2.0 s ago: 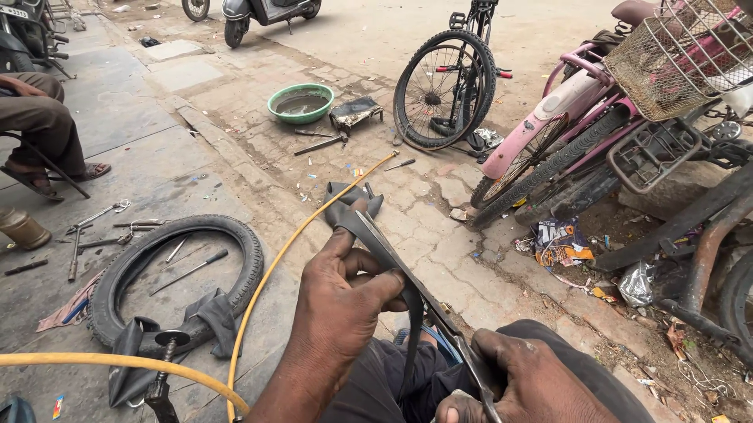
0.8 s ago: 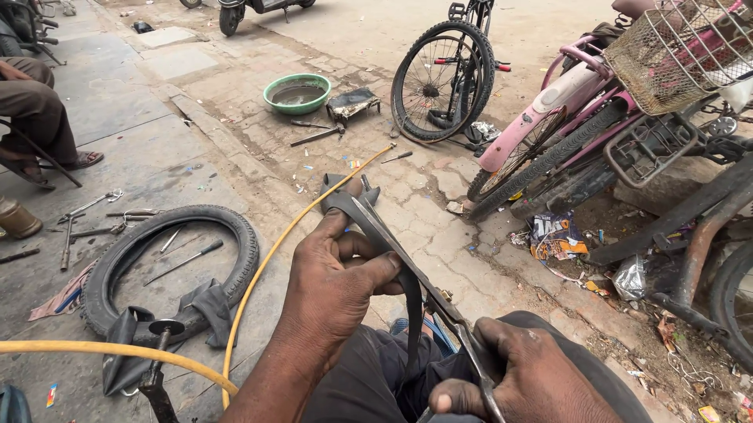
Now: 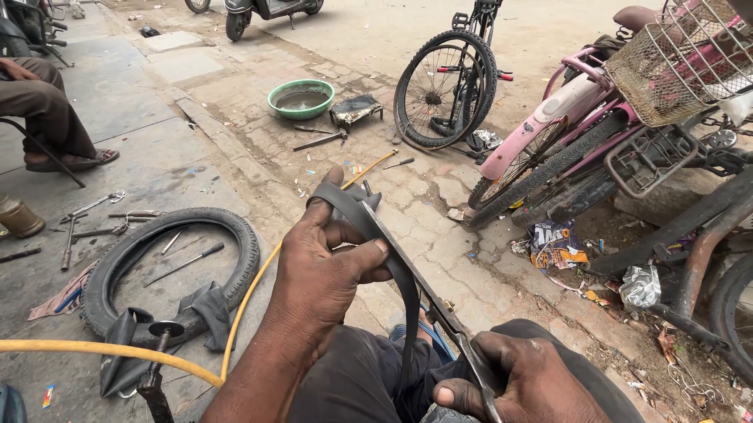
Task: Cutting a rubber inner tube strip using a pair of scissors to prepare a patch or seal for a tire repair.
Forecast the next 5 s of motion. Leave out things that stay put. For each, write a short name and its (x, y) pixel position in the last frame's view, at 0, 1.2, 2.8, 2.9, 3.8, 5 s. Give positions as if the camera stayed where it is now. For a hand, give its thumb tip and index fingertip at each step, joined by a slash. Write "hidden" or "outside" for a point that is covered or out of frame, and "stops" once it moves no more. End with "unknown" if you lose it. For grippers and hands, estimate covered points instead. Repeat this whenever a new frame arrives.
large metal scissors: (442, 313) (464, 329) (452, 396) (450, 398) (453, 416) (455, 413)
black rubber strip: (393, 258) (429, 274) (395, 336) (396, 339) (401, 364) (407, 367)
left hand: (384, 248)/(341, 173) (63, 153)/(121, 177) outside/(61, 86) outside/(90, 94) (361, 327)/(395, 351) (393, 357)/(366, 282)
right hand: (442, 394)/(480, 380) (475, 383)/(491, 399) outside outside outside outside

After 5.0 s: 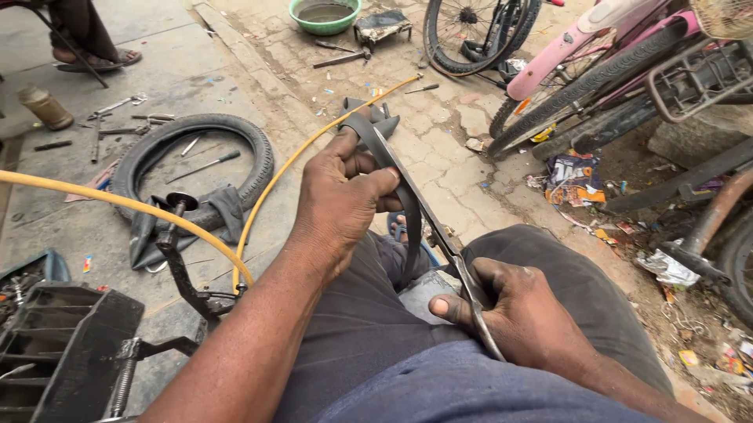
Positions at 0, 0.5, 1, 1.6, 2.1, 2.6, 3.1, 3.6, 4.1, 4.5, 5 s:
large metal scissors: (442, 240) (436, 245) (432, 244) (435, 245) (433, 245) (433, 247) (432, 245) (430, 250) stops
black rubber strip: (402, 190) (393, 194) (391, 197) (392, 201) (392, 202) (392, 203) (389, 207) (385, 210) stops
left hand: (390, 173)/(371, 113) (384, 181)/(363, 128) (381, 183)/(360, 128) (378, 183)/(358, 138) (378, 184)/(364, 140) (378, 189)/(350, 129) (375, 191)/(343, 138) (365, 201)/(356, 185) (180, 19)/(171, 9) (324, 149)/(329, 176) (203, 29)/(187, 37)
right hand: (422, 303)/(464, 303) (421, 308)/(467, 308) (420, 310)/(471, 312) (421, 311)/(467, 311) (420, 312)/(467, 309) (420, 311)/(466, 312) stops

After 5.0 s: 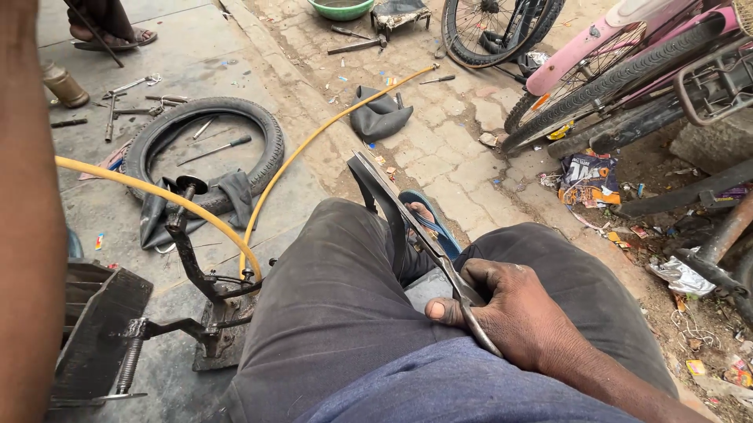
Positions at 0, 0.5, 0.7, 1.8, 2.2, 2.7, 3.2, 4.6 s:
large metal scissors: (433, 249) (432, 248) (434, 247) (436, 244) (429, 243) (432, 247) (439, 244) (451, 230)
black rubber strip: (386, 204) (384, 204) (389, 207) (390, 198) (382, 201) (384, 203) (396, 203) (407, 175)
left hand: (212, 10)/(197, 18) (319, 122)/(318, 129) (368, 184)/(369, 198) outside outside/(226, 9) outside (383, 167)/(394, 204) (388, 124)/(389, 94)
right hand: (421, 308)/(466, 312) (421, 310)/(470, 313) (421, 308)/(466, 309) (422, 303)/(472, 310) (418, 302)/(462, 303) (421, 303)/(469, 303) (425, 300)/(471, 302) (431, 289)/(477, 300)

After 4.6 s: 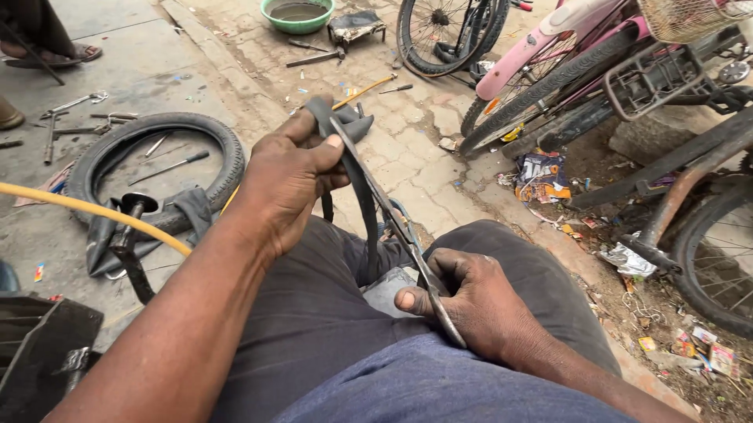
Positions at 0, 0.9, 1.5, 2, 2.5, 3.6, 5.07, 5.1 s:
black rubber strip: (360, 188) (375, 192) (378, 193) (370, 192) (366, 190) (367, 203) (364, 212) (364, 212)
left hand: (337, 140)/(338, 110) (370, 192)/(329, 115) (376, 190)/(357, 125) (362, 183)/(338, 116) (354, 174)/(332, 110) (363, 199)/(336, 128) (356, 205)/(328, 137) (356, 205)/(329, 137)
right hand: (391, 299)/(438, 306) (388, 300)/(436, 301) (385, 301)/(437, 300) (387, 304)/(435, 300) (390, 301)/(436, 305) (383, 312)/(440, 306) stops

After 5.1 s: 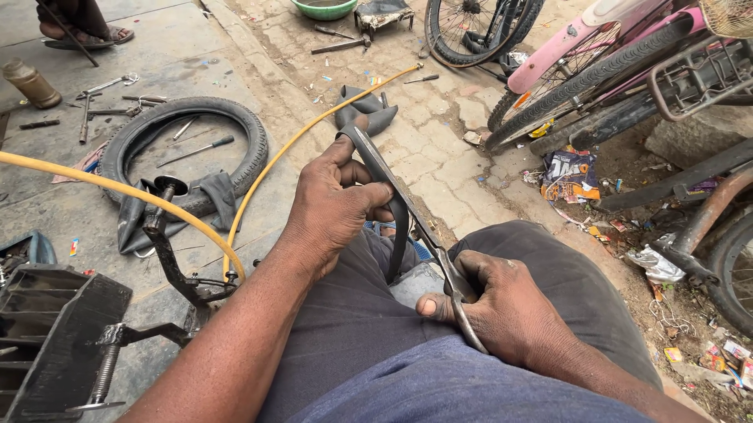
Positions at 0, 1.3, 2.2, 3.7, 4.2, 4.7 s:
black rubber strip: (395, 200) (397, 175) (405, 180) (408, 193) (410, 195) (399, 180)
right hand: (409, 306)/(458, 300) (418, 283)/(455, 297) (415, 298)/(458, 282) (414, 294)/(461, 291) stops

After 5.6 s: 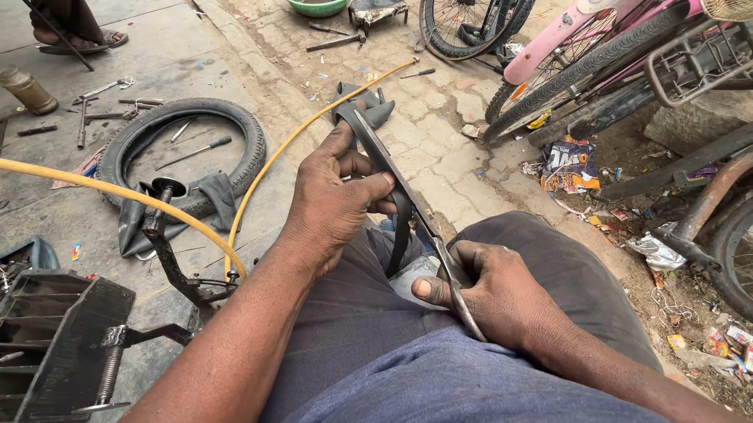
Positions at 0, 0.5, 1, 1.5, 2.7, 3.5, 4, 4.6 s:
black rubber strip: (397, 190) (397, 199) (398, 198) (401, 175) (395, 176) (393, 174) (398, 181) (401, 191)
left hand: (393, 178)/(372, 110) (391, 187)/(371, 127) (395, 189)/(376, 126) (397, 174)/(370, 113) (395, 172)/(369, 105) (388, 171)/(363, 109) (390, 168)/(366, 105) (388, 175)/(353, 122)
right hand: (408, 286)/(447, 287) (408, 293)/(436, 302) (406, 292)/(442, 295) (412, 282)/(446, 298) (409, 289)/(453, 283) (404, 302)/(453, 277) (410, 283)/(457, 289) (412, 283)/(460, 290)

